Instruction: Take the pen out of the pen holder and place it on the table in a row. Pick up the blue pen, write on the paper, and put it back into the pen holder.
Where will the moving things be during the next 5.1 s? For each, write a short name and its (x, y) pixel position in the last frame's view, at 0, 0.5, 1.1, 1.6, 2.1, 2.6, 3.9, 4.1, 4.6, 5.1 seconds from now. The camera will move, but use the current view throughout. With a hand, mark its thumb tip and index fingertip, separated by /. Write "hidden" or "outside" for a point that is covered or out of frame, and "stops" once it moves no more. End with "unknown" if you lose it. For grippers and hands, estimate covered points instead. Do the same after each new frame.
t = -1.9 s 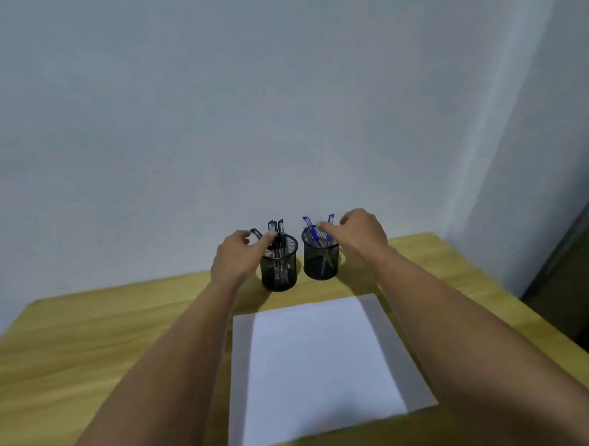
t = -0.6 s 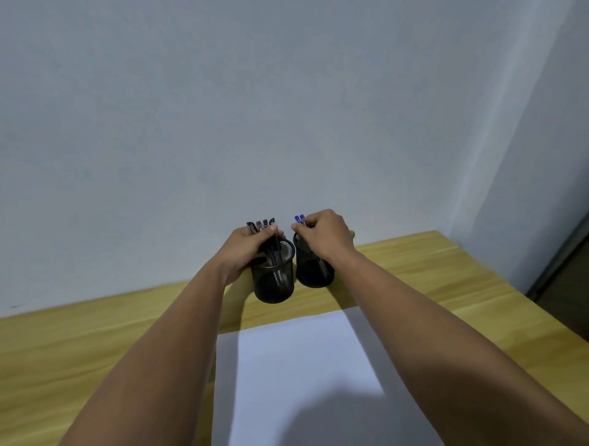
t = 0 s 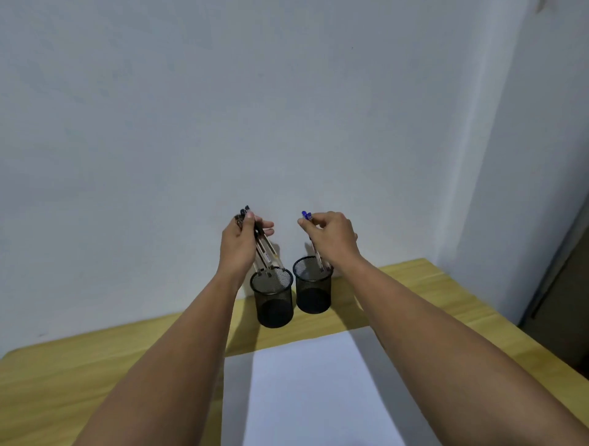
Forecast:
blue pen: (317, 243) (250, 274) (189, 393) (180, 397) (191, 400) (201, 390) (283, 325) (367, 297) (306, 360) (325, 368)
blue pen: (313, 242) (230, 288) (162, 411) (163, 399) stops
bunch of black pens: (259, 240) (138, 304) outside outside outside stops
black pen: hidden hidden (116, 434) (141, 406) stops
left hand: (248, 213)/(261, 222) (163, 239)/(175, 258) (133, 379)/(124, 388) (136, 394)/(120, 383) (130, 388)/(119, 369) (134, 396)/(135, 379) (252, 354)/(238, 393) (217, 389)/(191, 432) (202, 387)/(195, 375) (259, 426)/(244, 379)
right hand: (301, 216)/(301, 226) (221, 241)/(237, 257) (169, 366)/(190, 366) (178, 384)/(192, 378) (190, 373)/(207, 375) (209, 403)/(212, 397) (272, 310)/(264, 333) (351, 297)/(346, 299) (306, 364)/(298, 358) (317, 379)/(317, 363)

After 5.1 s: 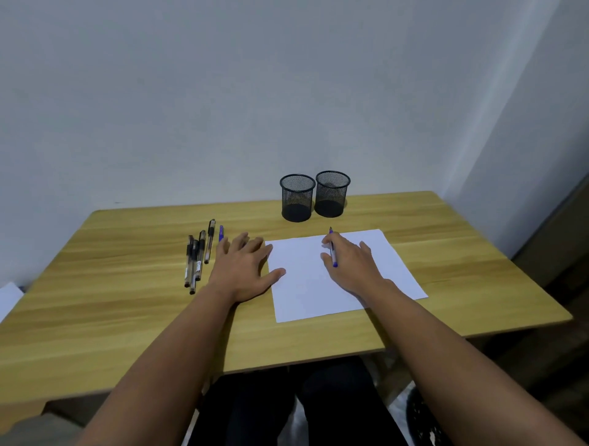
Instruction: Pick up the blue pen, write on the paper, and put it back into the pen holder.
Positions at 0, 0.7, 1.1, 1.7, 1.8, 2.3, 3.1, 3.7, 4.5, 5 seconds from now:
blue pen: (332, 247) (290, 225) (291, 226) (288, 227) (288, 227) (286, 227) (287, 227) (288, 226) (290, 225) (292, 223)
right hand: (325, 253)/(327, 244) (272, 211)/(273, 228) (269, 219)/(277, 236) (270, 226)/(276, 238) (268, 225)/(274, 238) (266, 226)/(273, 240) (268, 227)/(276, 241) (271, 227)/(277, 240) (276, 229)/(284, 241) (281, 227)/(287, 237)

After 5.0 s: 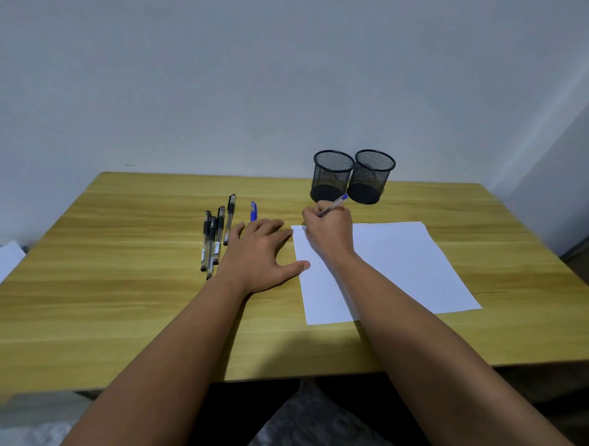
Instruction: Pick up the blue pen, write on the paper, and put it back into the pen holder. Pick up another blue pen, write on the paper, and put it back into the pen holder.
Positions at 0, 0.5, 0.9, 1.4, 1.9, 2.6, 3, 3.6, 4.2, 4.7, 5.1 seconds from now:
blue pen: (326, 210) (327, 209) (329, 209) (354, 186) (348, 203) (349, 207) (357, 200) (363, 214) (397, 130) (380, 166) (379, 168)
left hand: (307, 261)/(291, 229) (307, 261)/(292, 229) (306, 261)/(292, 229) (281, 230)/(275, 212) (271, 234)/(260, 234) (293, 214)/(295, 216) (308, 192)/(311, 186) (348, 173)/(351, 163) (389, 174)/(354, 166) (388, 169)/(355, 159) (276, 164)/(271, 156)
right hand: (311, 213)/(319, 226) (313, 214)/(322, 225) (314, 214)/(325, 224) (325, 169)/(335, 191) (334, 194)/(335, 201) (342, 202)/(340, 207) (360, 201)/(357, 203) (362, 217)/(360, 220) (397, 134)/(400, 131) (395, 146)/(401, 132) (327, 171)/(325, 176)

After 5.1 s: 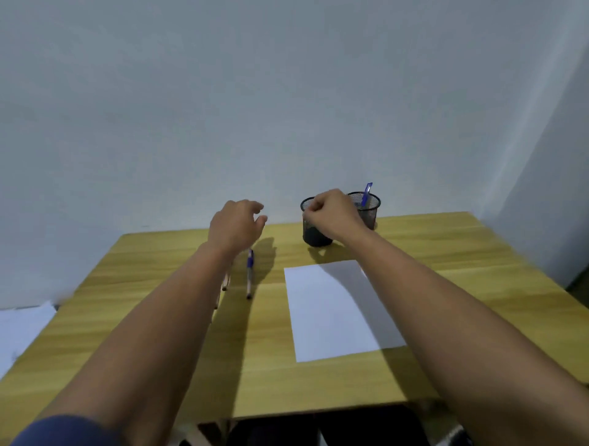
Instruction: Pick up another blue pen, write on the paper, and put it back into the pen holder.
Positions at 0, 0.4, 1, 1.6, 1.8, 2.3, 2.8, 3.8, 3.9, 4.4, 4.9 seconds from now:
blue pen: (249, 274) (249, 274) (304, 223) (409, 218) (404, 218) (333, 247) (326, 255) (326, 252) stops
left hand: (264, 215)/(261, 207) (243, 257)/(252, 250) (275, 238)/(279, 237) (282, 253)/(284, 263) (251, 268)/(255, 269) (293, 289)/(284, 268) stops
right hand: (308, 216)/(307, 221) (243, 281)/(259, 274) (302, 219)/(304, 225) (404, 215)/(391, 220) (386, 210)/(389, 223) (311, 240)/(315, 254) (304, 252)/(313, 268) (307, 251)/(316, 268) (310, 251)/(319, 266) stops

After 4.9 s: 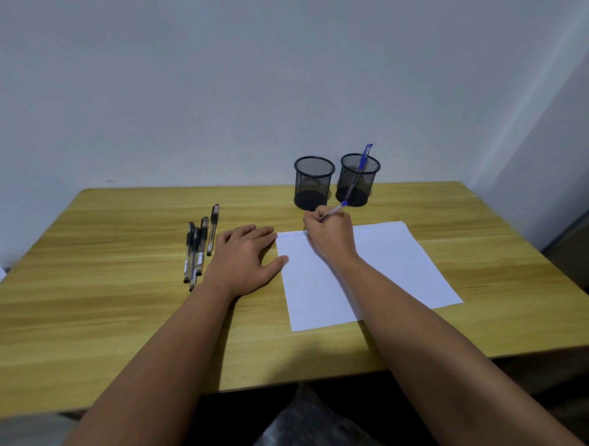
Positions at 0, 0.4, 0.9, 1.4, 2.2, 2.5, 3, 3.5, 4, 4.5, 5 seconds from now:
blue pen: (326, 216) (327, 215) (332, 213) (339, 195) (316, 219) (323, 215) (315, 226) (337, 246) (403, 130) (371, 154) (358, 171)
left hand: (285, 256)/(275, 232) (284, 256)/(276, 231) (284, 256)/(277, 233) (276, 245)/(269, 219) (261, 226)/(264, 223) (276, 223)/(280, 219) (277, 196)/(281, 196) (307, 218)/(308, 214) (362, 174)/(346, 148) (367, 178)/(345, 170) (353, 171)/(332, 163)
right hand: (308, 216)/(315, 231) (313, 219)/(317, 232) (318, 217)/(326, 230) (313, 185)/(323, 203) (310, 216)/(304, 220) (311, 215)/(315, 216) (315, 232)/(310, 228) (329, 244)/(328, 248) (398, 126)/(402, 127) (372, 152)/(377, 152) (377, 150)/(380, 144)

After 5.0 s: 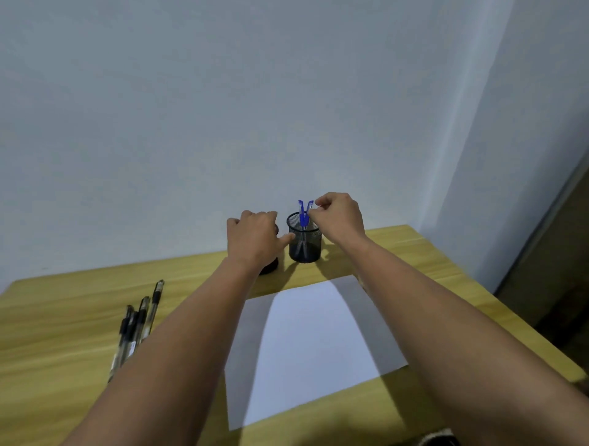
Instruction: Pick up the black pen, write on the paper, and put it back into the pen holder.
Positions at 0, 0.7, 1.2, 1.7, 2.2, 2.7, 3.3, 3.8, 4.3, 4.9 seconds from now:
black pen: (153, 310) (153, 310) (159, 301) (204, 259) (274, 259) (353, 235) (315, 266) (290, 279) stops
left hand: (292, 233)/(272, 226) (141, 303)/(142, 288) (144, 306)/(147, 290) (177, 276)/(185, 267) (245, 279)/(249, 294) (200, 302)/(199, 319) (214, 317)/(211, 298) (232, 335)/(226, 308) stops
right hand: (313, 211)/(317, 203) (171, 313)/(174, 315) (166, 306)/(178, 297) (208, 251)/(215, 253) (274, 247)/(265, 261) (349, 232)/(338, 237) (304, 261)/(295, 268) (266, 273)/(274, 288) (268, 280)/(275, 296) (265, 278)/(273, 296)

